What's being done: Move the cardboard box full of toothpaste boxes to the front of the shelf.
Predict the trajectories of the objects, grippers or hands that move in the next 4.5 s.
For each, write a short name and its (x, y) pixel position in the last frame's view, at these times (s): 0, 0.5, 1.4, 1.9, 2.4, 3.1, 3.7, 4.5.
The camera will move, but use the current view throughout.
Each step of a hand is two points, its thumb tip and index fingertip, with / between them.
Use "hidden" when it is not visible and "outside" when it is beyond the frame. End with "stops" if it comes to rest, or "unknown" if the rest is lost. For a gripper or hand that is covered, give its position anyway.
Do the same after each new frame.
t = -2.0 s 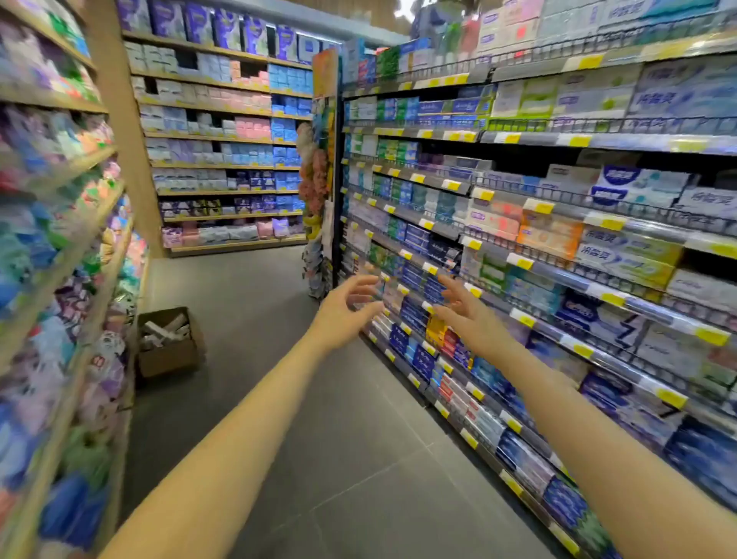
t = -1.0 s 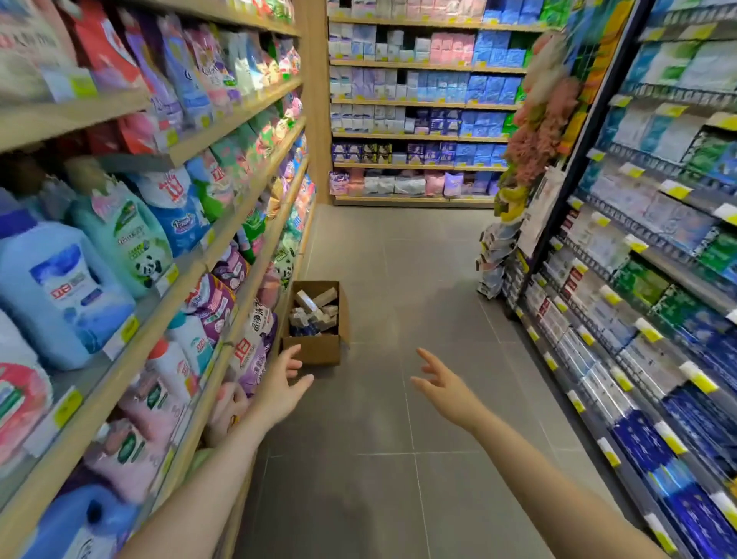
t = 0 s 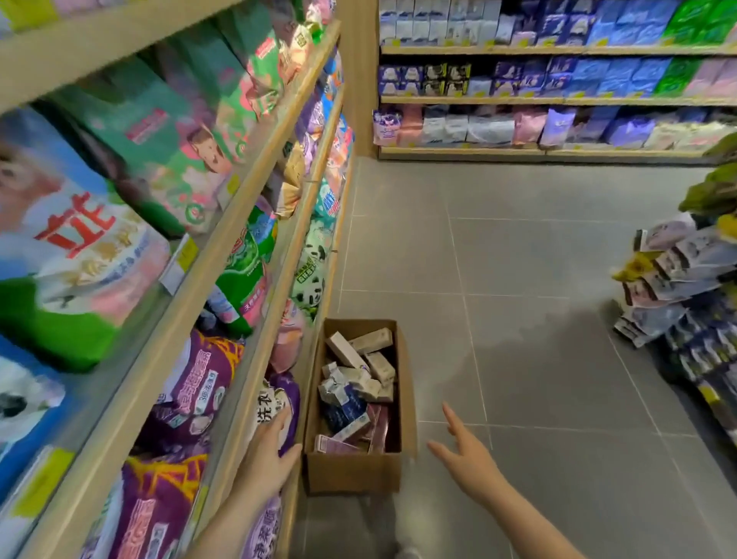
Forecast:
open cardboard box: (358, 403) (356, 400) (375, 411) (469, 459) outside hidden hidden hidden
left hand: (301, 440)/(289, 403) (324, 396)/(311, 376) (327, 370)/(331, 345) (433, 374)/(449, 345) outside unknown
right hand: (425, 439)/(442, 397) (383, 397)/(399, 367) (427, 397)/(432, 367) (562, 491)/(585, 453) outside unknown

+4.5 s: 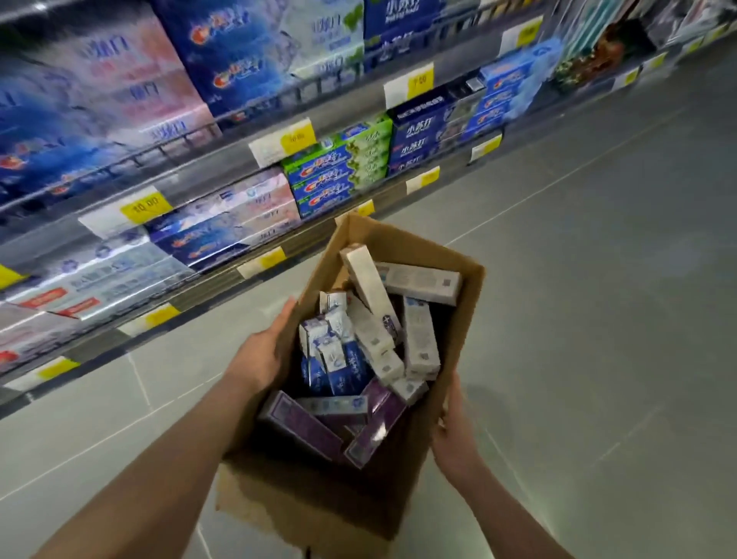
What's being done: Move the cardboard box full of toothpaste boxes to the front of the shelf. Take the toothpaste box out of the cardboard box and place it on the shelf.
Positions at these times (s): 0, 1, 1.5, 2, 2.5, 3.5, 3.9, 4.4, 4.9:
open cardboard box: (359, 375) (370, 364) (332, 330) stops
purple and white toothpaste box: (303, 425) (303, 425) (303, 425) (303, 425) (199, 364) (302, 303) (327, 313) (300, 270) hidden
purple and white toothpaste box: (332, 409) (332, 409) (332, 409) (332, 409) (332, 409) (332, 409) (264, 350) (215, 347) hidden
left hand: (286, 339)/(291, 291) (295, 428)/(252, 420) (229, 373)/(193, 344) (188, 410)/(165, 397) (195, 393)/(186, 380) (292, 333)/(272, 307) (292, 356)/(268, 362) (247, 357)/(214, 355) unknown
right hand: (419, 405)/(443, 357) (410, 298)/(398, 263) (422, 294)/(414, 271) (275, 345)/(269, 329) (205, 351)/(203, 330) (319, 303)/(315, 286) (363, 313)/(351, 293) (360, 277)/(344, 244) unknown

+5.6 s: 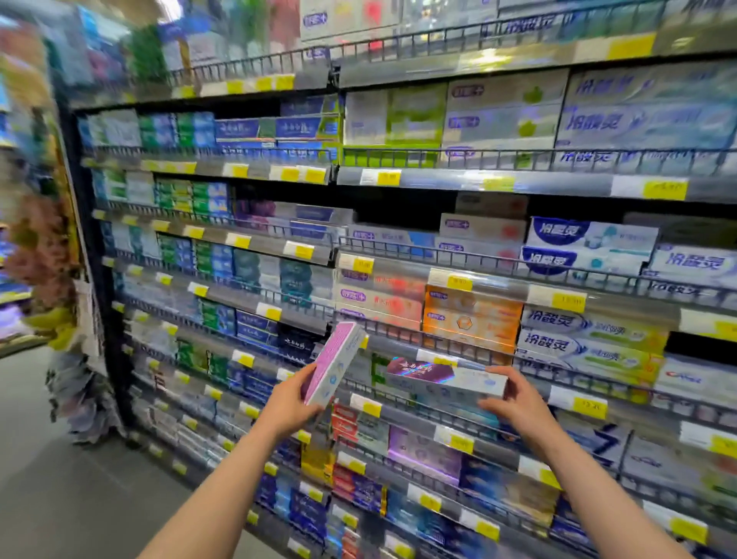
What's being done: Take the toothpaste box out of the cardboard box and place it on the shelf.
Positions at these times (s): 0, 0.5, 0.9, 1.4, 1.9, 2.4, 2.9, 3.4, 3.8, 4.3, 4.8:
purple and white toothpaste box: (447, 379) (282, 267) (235, 212) (205, 191) (202, 189) (155, 177) (155, 177) (155, 177) (155, 177) hidden hidden
purple and white toothpaste box: (334, 365) (237, 285) (215, 238) (196, 210) (198, 212) (223, 212) (239, 216) (234, 214) (244, 200) stops
left hand: (325, 404)/(318, 358) (218, 316)/(222, 281) (204, 260)/(202, 233) (182, 223)/(185, 208) (190, 218)/(191, 208) (208, 206)/(218, 212) (234, 231)/(243, 223) (244, 213)/(249, 210) (244, 209)/(245, 210) (235, 222)/(243, 214) (240, 223)/(247, 214)
right hand: (477, 403)/(482, 374) (347, 304)/(353, 279) (298, 229)/(301, 223) (265, 207)/(272, 196) (266, 217)/(273, 216) (252, 215)/(259, 208) (263, 203)/(277, 196) (254, 232)/(265, 220) (281, 216)/(287, 211) (281, 210)/(292, 203) (278, 215)/(286, 208)

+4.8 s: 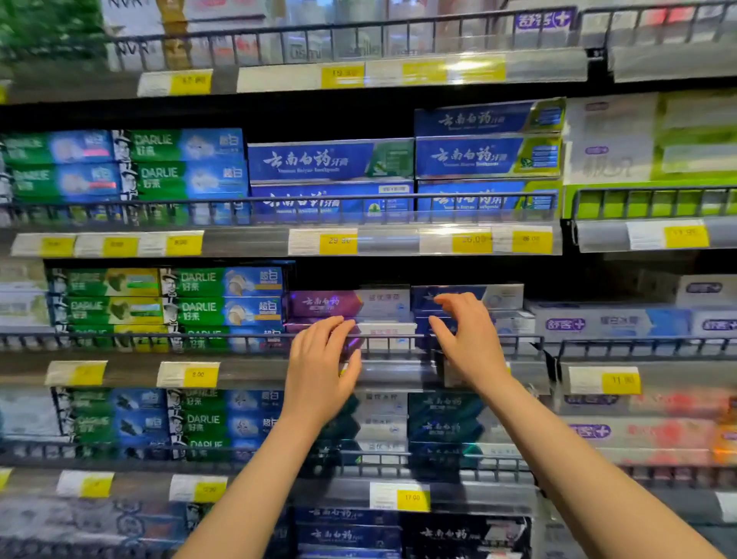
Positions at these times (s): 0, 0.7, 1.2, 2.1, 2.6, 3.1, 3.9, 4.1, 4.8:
left hand: (356, 349)/(350, 324) outside outside outside outside outside outside outside outside
right hand: (432, 317)/(435, 300) outside outside outside outside outside outside outside outside

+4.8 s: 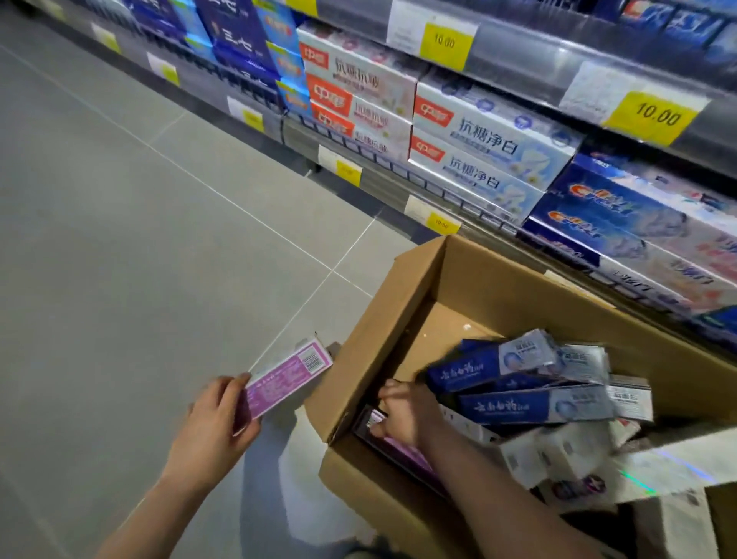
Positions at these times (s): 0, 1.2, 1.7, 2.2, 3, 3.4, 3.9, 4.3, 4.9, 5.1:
purple and white toothpaste box: (280, 383) (290, 359) (297, 345) (234, 209) hidden hidden hidden hidden hidden hidden
purple and white toothpaste box: (403, 452) (447, 465) (461, 460) (570, 320) hidden hidden hidden hidden hidden hidden
left hand: (263, 417)/(252, 379) (277, 403)/(259, 364) (281, 387)/(266, 348) (155, 292)/(161, 214) unknown
right hand: (371, 423)/(381, 397) (405, 442)/(410, 420) (428, 423)/(423, 402) (648, 195)/(610, 150) unknown

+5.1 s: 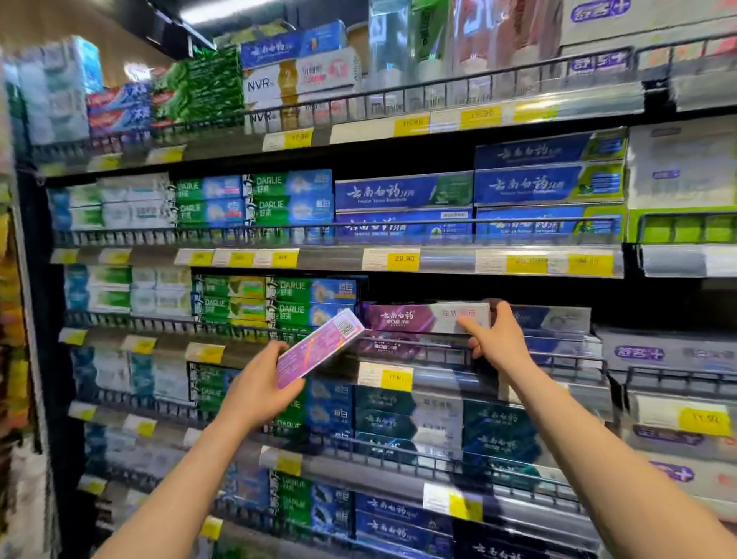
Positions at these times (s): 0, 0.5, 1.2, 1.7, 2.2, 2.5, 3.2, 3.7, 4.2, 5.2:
purple and white toothpaste box: (319, 347) (313, 349) (375, 392) (454, 344) (455, 294) (417, 291) (414, 295) hidden hidden hidden
purple and white toothpaste box: (426, 317) (412, 323) (412, 319) (412, 319) (412, 319) (412, 319) (412, 319) hidden hidden hidden
left hand: (304, 378)/(293, 352) (298, 373)/(296, 344) (369, 383)/(366, 403) (400, 334)/(392, 316) (405, 330)/(395, 300) (402, 336)/(390, 311) (578, 466)/(579, 447) outside outside outside
right hand: (460, 317)/(480, 304) (446, 316)/(470, 305) (429, 398)/(418, 360) (514, 352)/(511, 352) (495, 302)/(515, 302) (456, 293)/(476, 290) (647, 460)/(643, 449) outside unknown

